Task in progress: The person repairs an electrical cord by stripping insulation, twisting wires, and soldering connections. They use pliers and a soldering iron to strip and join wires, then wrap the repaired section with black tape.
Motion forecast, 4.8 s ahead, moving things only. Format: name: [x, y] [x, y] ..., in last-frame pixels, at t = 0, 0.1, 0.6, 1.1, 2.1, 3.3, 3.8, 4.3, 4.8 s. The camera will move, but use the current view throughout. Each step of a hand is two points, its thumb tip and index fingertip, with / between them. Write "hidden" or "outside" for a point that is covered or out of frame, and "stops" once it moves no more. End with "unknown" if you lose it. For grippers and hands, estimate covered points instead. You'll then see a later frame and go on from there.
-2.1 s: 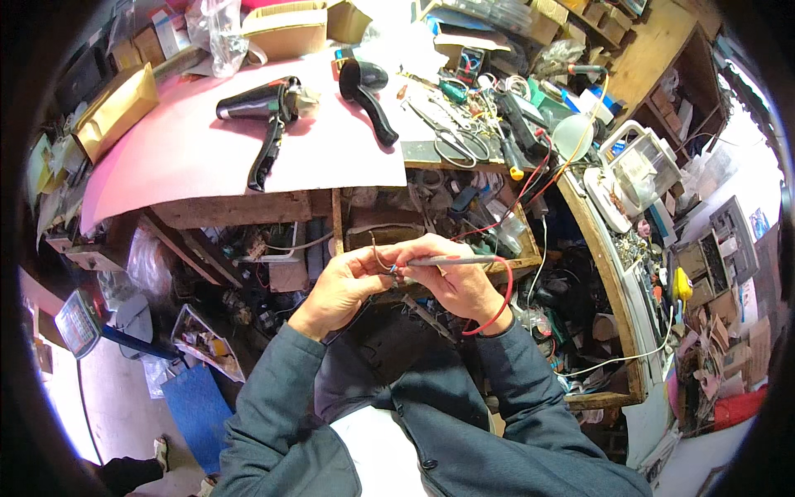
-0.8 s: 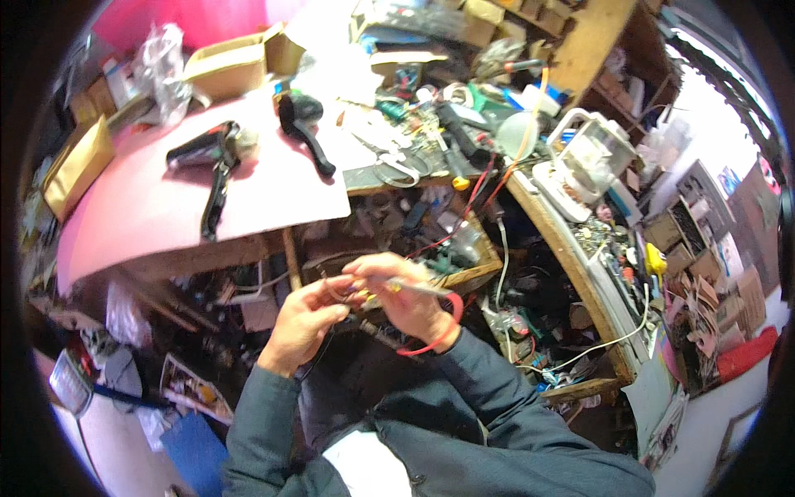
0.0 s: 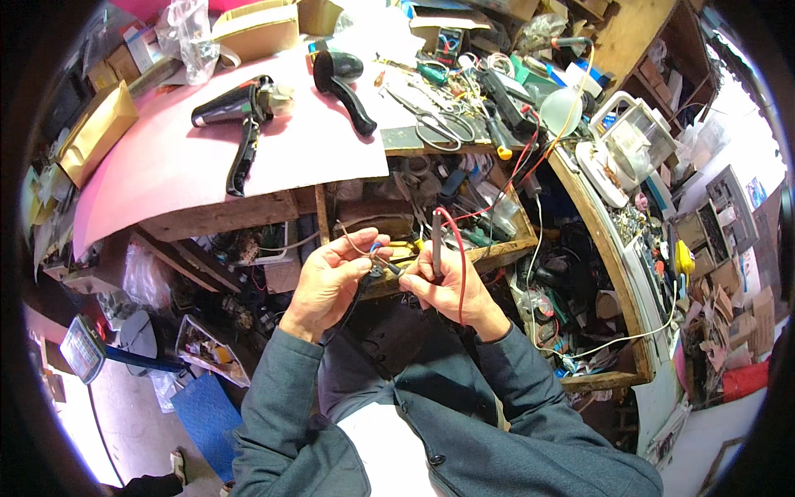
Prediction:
black power cord with plug: [361, 283] [362, 284] [362, 283] [359, 287] [356, 287] [357, 280] [358, 285] [357, 286] [345, 283]
grey test probe with red lead: [436, 242] [431, 245] [428, 244] [465, 238] [432, 260] [402, 198] [395, 200] [401, 217] [424, 204]
grey test probe with black lead: [407, 278] [405, 278] [404, 279] [405, 298] [406, 305] [404, 303] [405, 305] [405, 301] [444, 245]
left hand: [369, 265]/[375, 232] [369, 264]/[375, 233] [370, 261]/[372, 234] [372, 264]/[372, 238] [365, 262]/[365, 238] [369, 264]/[373, 242] [367, 269]/[372, 242] [366, 263]/[368, 239] [342, 253]/[344, 229]
right hand: [406, 278]/[431, 279] [402, 279]/[425, 279] [396, 277]/[410, 267] [428, 244]/[421, 251] [404, 262]/[403, 257] [361, 216]/[357, 212] [359, 212]/[357, 212] [408, 256]/[410, 268] [453, 239]/[453, 234]

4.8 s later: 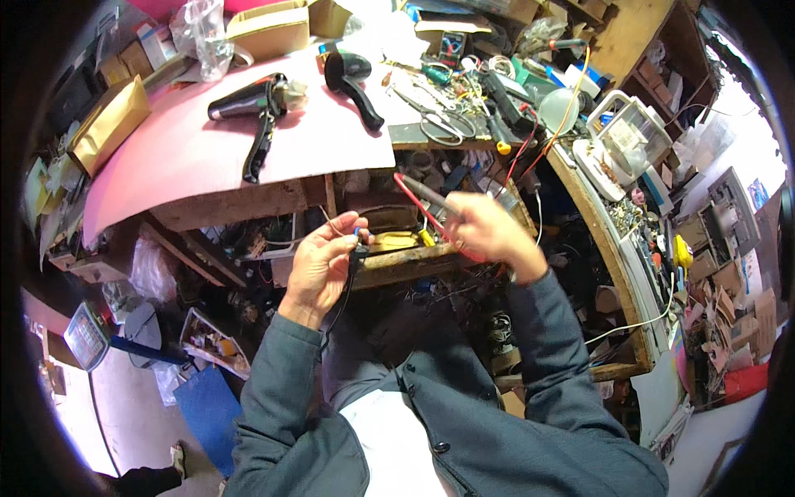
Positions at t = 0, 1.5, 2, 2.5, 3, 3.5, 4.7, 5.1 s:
black power cord with plug: [353, 267] [210, 325] [208, 363] [219, 354] [235, 364] [238, 359] [243, 362] [233, 352]
grey test probe with red lead: [429, 195] [429, 219] stops
left hand: [351, 238]/[353, 216] [90, 315]/[86, 285] [105, 336]/[97, 324] [122, 349]/[105, 347] [157, 345]/[177, 336] [180, 347]/[181, 332] [193, 338]/[204, 341] [173, 339]/[185, 339]
right hand: [455, 228]/[455, 224] [248, 349]/[257, 358] [231, 389]/[240, 396] [240, 380]/[250, 385] [256, 376]/[268, 384] [254, 359]/[265, 376] [251, 360]/[261, 376] [248, 369]/[247, 387]

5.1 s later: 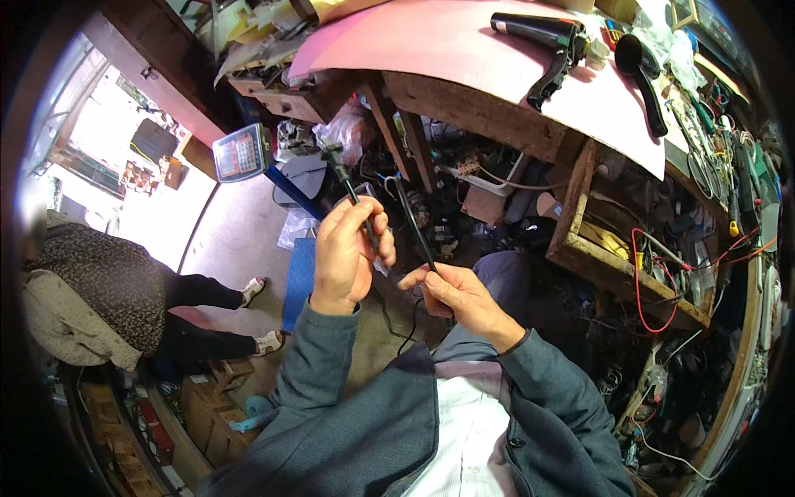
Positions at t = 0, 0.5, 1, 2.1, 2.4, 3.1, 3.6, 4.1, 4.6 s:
black power cord with plug: [422, 248] [409, 251] [415, 255] [419, 246] [406, 255] [432, 254] [431, 258] [429, 254] [425, 248]
left hand: [363, 200]/[377, 208] [368, 200]/[369, 172] [348, 184]/[337, 168] [315, 181]/[328, 188] [318, 179]/[329, 190] [397, 212]/[411, 214] [410, 220]/[415, 232] [394, 198]/[392, 213] [386, 192]/[386, 210]
right hand: [427, 274]/[408, 288] [438, 286]/[424, 314] [443, 278]/[425, 296] [451, 277]/[439, 294] [445, 282]/[428, 296] [452, 259]/[429, 275] [446, 261]/[426, 280] [448, 262]/[436, 285] [454, 256]/[438, 283]

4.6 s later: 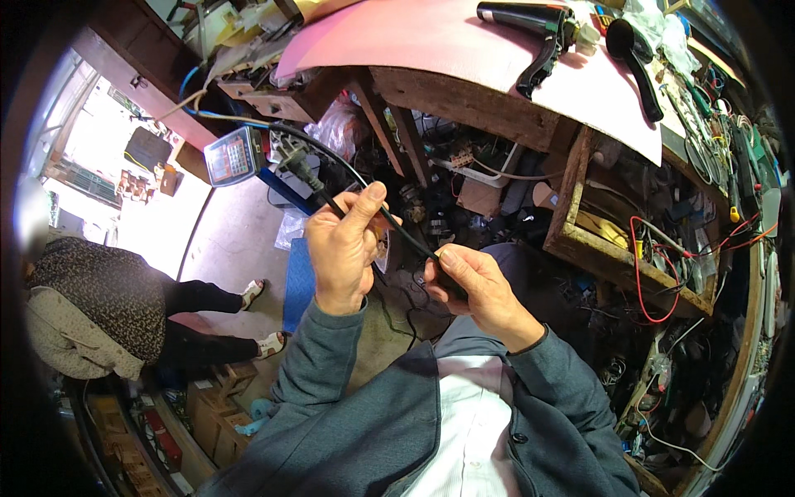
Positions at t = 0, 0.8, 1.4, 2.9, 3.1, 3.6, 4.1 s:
black power cord with plug: [416, 245] [415, 246] [428, 242] [411, 230] [414, 230] [427, 212] [395, 250]
left hand: [374, 189]/[375, 207] [366, 193]/[386, 208] [393, 210]/[398, 211] [333, 171]/[340, 184] [359, 167]/[358, 183] [351, 164]/[370, 182] [375, 210]/[403, 223]
right hand: [447, 252]/[432, 280] [436, 270]/[424, 268] [452, 254]/[433, 267] [427, 259]/[418, 257] [432, 255]/[429, 272] [452, 224]/[442, 249] [388, 209]/[391, 199]

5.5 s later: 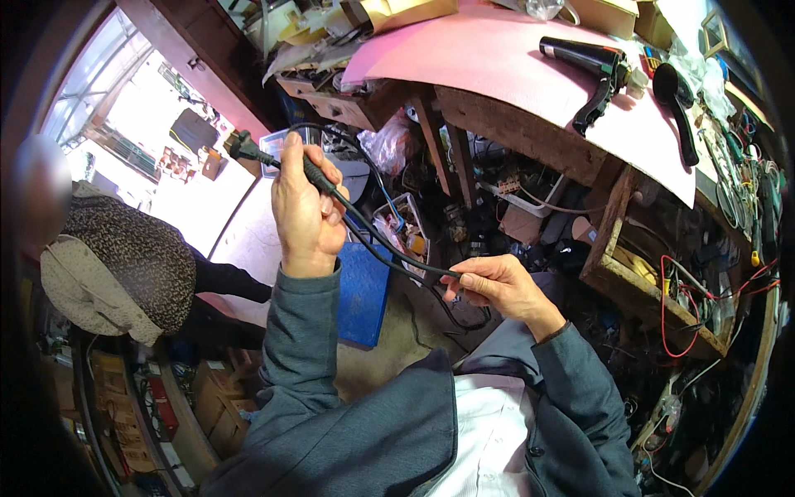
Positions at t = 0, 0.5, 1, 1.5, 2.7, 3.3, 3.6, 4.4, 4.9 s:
black power cord with plug: [385, 246] [364, 221] [357, 202] [368, 224] [395, 225] [355, 191] [356, 193] [380, 214] [413, 212]
left hand: [290, 137]/[314, 160] [216, 134]/[232, 148] [185, 128]/[200, 150] [276, 166]/[279, 196] [320, 162]/[341, 170] [234, 159]/[256, 155] [241, 152]/[262, 147] [233, 157]/[252, 152] [231, 161]/[248, 155]
right hand: [462, 278]/[445, 277] [453, 301]/[453, 291] [450, 265]/[450, 256] [461, 202]/[463, 197] [454, 214]/[455, 161] [556, 277]/[545, 282] [563, 270]/[549, 266] [503, 308]/[492, 282] [504, 312]/[508, 303]

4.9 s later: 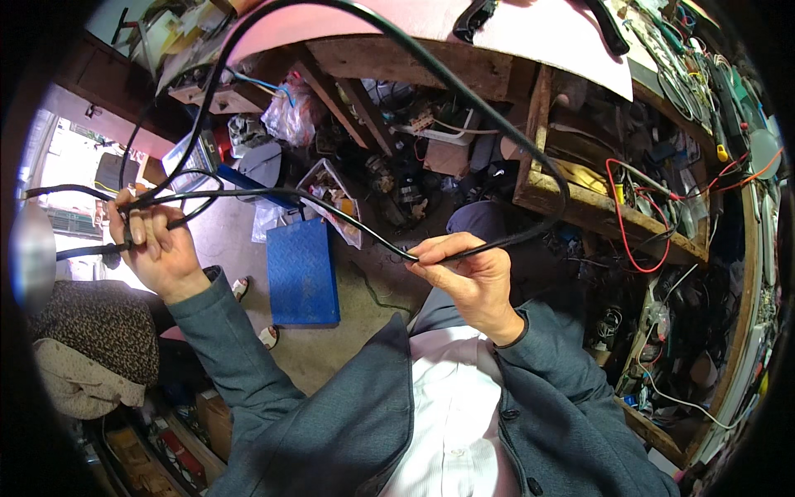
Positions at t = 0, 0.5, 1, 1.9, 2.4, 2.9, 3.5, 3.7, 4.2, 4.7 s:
black power cord with plug: [280, 191] [286, 172] [293, 151] [307, 171] [304, 178] [304, 166] [288, 146] [296, 160] [360, 176] [383, 211]
left hand: [112, 210]/[122, 199] [138, 202]/[147, 192] [164, 182]/[175, 175] [198, 154]/[208, 150] [209, 145]/[219, 152] [216, 142]/[224, 148] [194, 128]/[213, 120] [207, 126]/[226, 123] [337, 171]/[342, 167] [374, 210]/[376, 194]
right hand: [422, 268]/[423, 257] [432, 275]/[429, 260] [437, 267]/[420, 247] [414, 262]/[410, 252] [423, 275]/[405, 265] [422, 265]/[405, 259] [424, 232]/[418, 223] [431, 232]/[426, 217] [457, 183]/[436, 189] [364, 201]/[368, 173]

